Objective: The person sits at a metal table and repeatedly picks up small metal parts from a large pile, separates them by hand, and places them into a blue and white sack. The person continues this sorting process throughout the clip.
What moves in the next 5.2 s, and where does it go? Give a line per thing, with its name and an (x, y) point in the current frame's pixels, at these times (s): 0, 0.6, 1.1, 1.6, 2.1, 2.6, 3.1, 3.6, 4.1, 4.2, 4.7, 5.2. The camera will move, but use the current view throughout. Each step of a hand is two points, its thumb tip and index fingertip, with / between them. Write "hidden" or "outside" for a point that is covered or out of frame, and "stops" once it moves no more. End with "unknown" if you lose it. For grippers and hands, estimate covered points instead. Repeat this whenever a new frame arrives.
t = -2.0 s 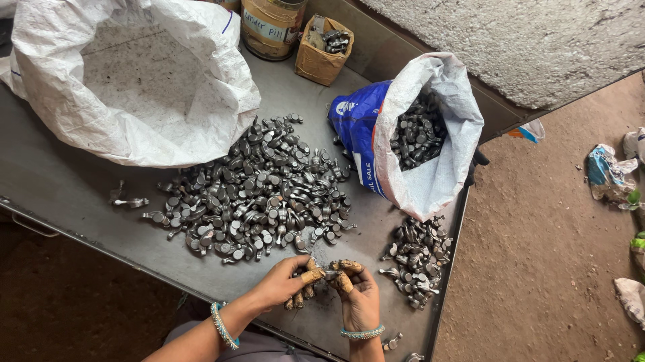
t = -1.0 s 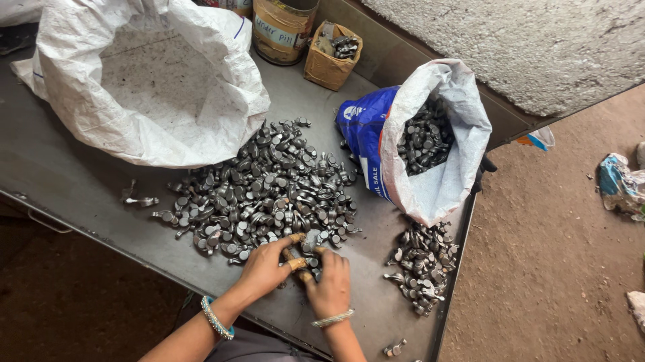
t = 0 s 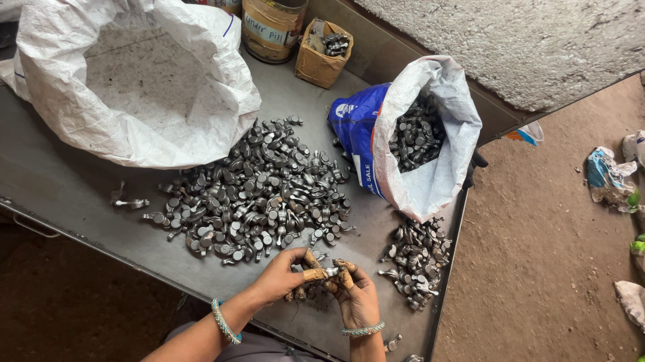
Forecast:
small metal rocker part: (331, 271) (365, 253) hidden hidden hidden hidden hidden hidden hidden hidden hidden hidden
small metal rocker part: hidden hidden (315, 250) (356, 274) (355, 273) hidden hidden hidden hidden hidden hidden hidden
small metal rocker part: hidden hidden hidden hidden hidden hidden hidden hidden hidden hidden (353, 257) (338, 283)
left hand: (325, 272)/(321, 268) (313, 255)/(309, 261) (303, 246)/(301, 248) (308, 250)/(307, 254) (305, 254)/(302, 260) (310, 252)/(306, 255) (318, 277)/(309, 263) (318, 270)/(314, 274) (332, 240)/(330, 205) (328, 232)/(330, 192) (319, 242)/(328, 223) (312, 262)/(316, 249)
right hand: (345, 273)/(343, 265) (375, 261)/(378, 256) (308, 258)/(321, 243) (366, 274)/(357, 260) (364, 275)/(360, 259) (312, 277)/(322, 265) (335, 273)/(336, 262) (333, 278)/(330, 270) (372, 241)/(381, 230) (347, 237)/(356, 221) (363, 263)/(363, 254) (348, 290)/(342, 279)

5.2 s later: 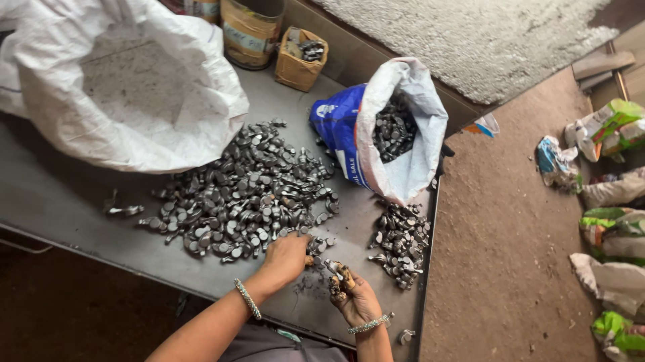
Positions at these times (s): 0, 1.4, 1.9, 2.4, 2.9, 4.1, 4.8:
small metal rocker part: (334, 268) (323, 277) (326, 279) hidden hidden hidden hidden
handful of small metal parts: hidden (295, 275) (302, 277) (300, 281) (290, 269) (284, 270) (299, 274)
left hand: (309, 249)/(312, 237) (318, 277)/(309, 271) (319, 272)/(314, 267) (308, 256)/(314, 258) (296, 250)/(301, 247) (298, 268)/(294, 245) (318, 274)/(314, 253)
right hand: (343, 273)/(336, 264) (338, 279)/(331, 271) (340, 275)/(335, 271) (322, 283)/(327, 267) (321, 270)/(330, 258) (331, 263)/(330, 243) (335, 274)/(357, 257)

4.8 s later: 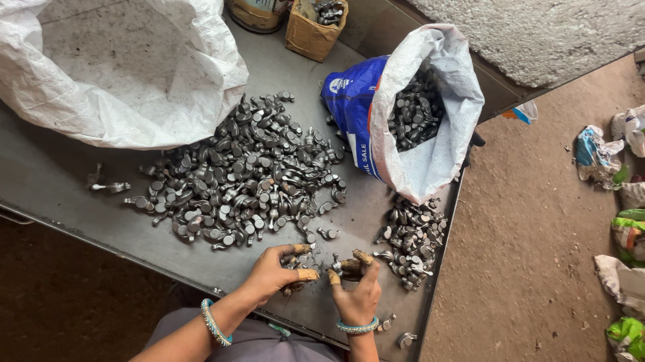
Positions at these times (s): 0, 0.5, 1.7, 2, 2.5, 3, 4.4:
small metal rocker part: (337, 264) (338, 267) (352, 261) (350, 262) hidden hidden hidden
small metal rocker part: (328, 233) (328, 233) (328, 233) (328, 233) (329, 233) (353, 256) (317, 251)
left hand: (312, 272)/(312, 247) (307, 269)/(309, 251) (302, 267)/(303, 257) (301, 267)/(303, 257) (302, 264)/(303, 254) (301, 262)/(304, 253) (312, 263)/(309, 247)
right hand: (333, 271)/(358, 255) (340, 277)/(356, 257) (363, 272)/(352, 268) (357, 272)/(351, 264) (330, 237)/(339, 223) (362, 261)/(353, 250) (332, 253)/(333, 243)

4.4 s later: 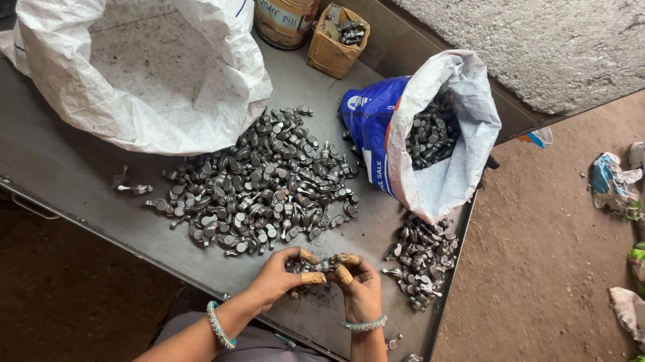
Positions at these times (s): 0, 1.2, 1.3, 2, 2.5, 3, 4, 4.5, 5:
handful of small metal parts: (301, 271) (303, 281) (314, 268) hidden hidden hidden hidden hidden hidden
small metal rocker part: hidden hidden hidden hidden hidden (341, 282) (333, 289) (419, 278) hidden
small metal rocker part: hidden hidden hidden hidden hidden hidden hidden (342, 287) (361, 282)
left hand: (321, 278)/(319, 262) (311, 254)/(321, 255) (324, 242)/(331, 243) (363, 127)/(356, 117) (347, 209)/(362, 184) (338, 254)/(350, 245) (322, 293)/(324, 280) (311, 287)/(310, 263) (304, 289)/(306, 258)
right hand: (341, 269)/(342, 259) (331, 271)/(331, 267) (350, 255)/(350, 252) (349, 219)/(360, 200) (338, 228)/(349, 209) (343, 296)/(357, 271) (342, 299)/(350, 280) (399, 275)/(418, 264) (365, 286)/(368, 275)

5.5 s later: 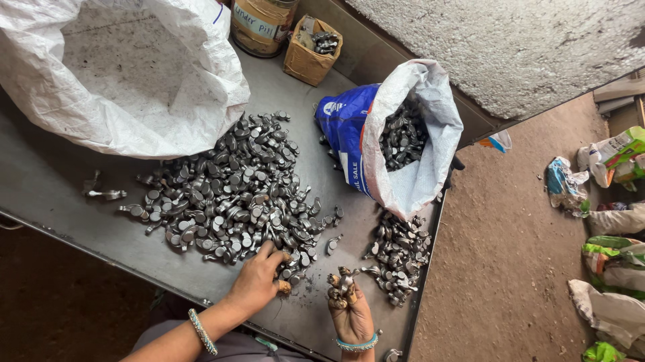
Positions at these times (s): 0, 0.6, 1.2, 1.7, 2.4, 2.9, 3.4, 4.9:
small metal rocker part: (333, 244) (335, 246) (345, 274) (343, 277) (343, 285) hidden hidden hidden
left hand: (282, 284)/(288, 259) (297, 254)/(307, 268) (292, 255)/(301, 266) (291, 258)/(299, 269) (294, 261)/(302, 271) (289, 258)/(295, 263) (292, 261)/(295, 257) (292, 266)/(294, 263)
right hand: (352, 285)/(345, 270) (323, 252)/(341, 240) (352, 283)/(349, 265) (349, 287)/(346, 267) (350, 296)/(346, 276) (304, 229)/(313, 216) (317, 249)/(328, 242) (314, 283)/(330, 264)

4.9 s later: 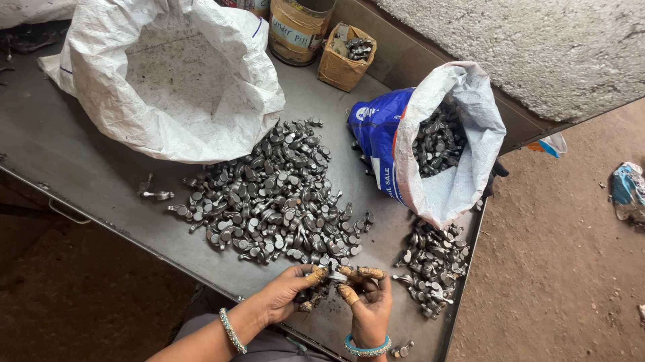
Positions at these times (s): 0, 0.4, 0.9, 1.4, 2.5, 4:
left hand: (323, 270)/(326, 268) (319, 267)/(320, 261) (323, 273)/(324, 270) (325, 269)/(331, 278) (319, 286)/(307, 272) (333, 279)/(330, 279)
right hand: (345, 289)/(362, 271) (344, 286)/(360, 266) (346, 288)/(357, 272) (350, 283)/(349, 273) (373, 256)/(390, 247) (386, 268)/(396, 254)

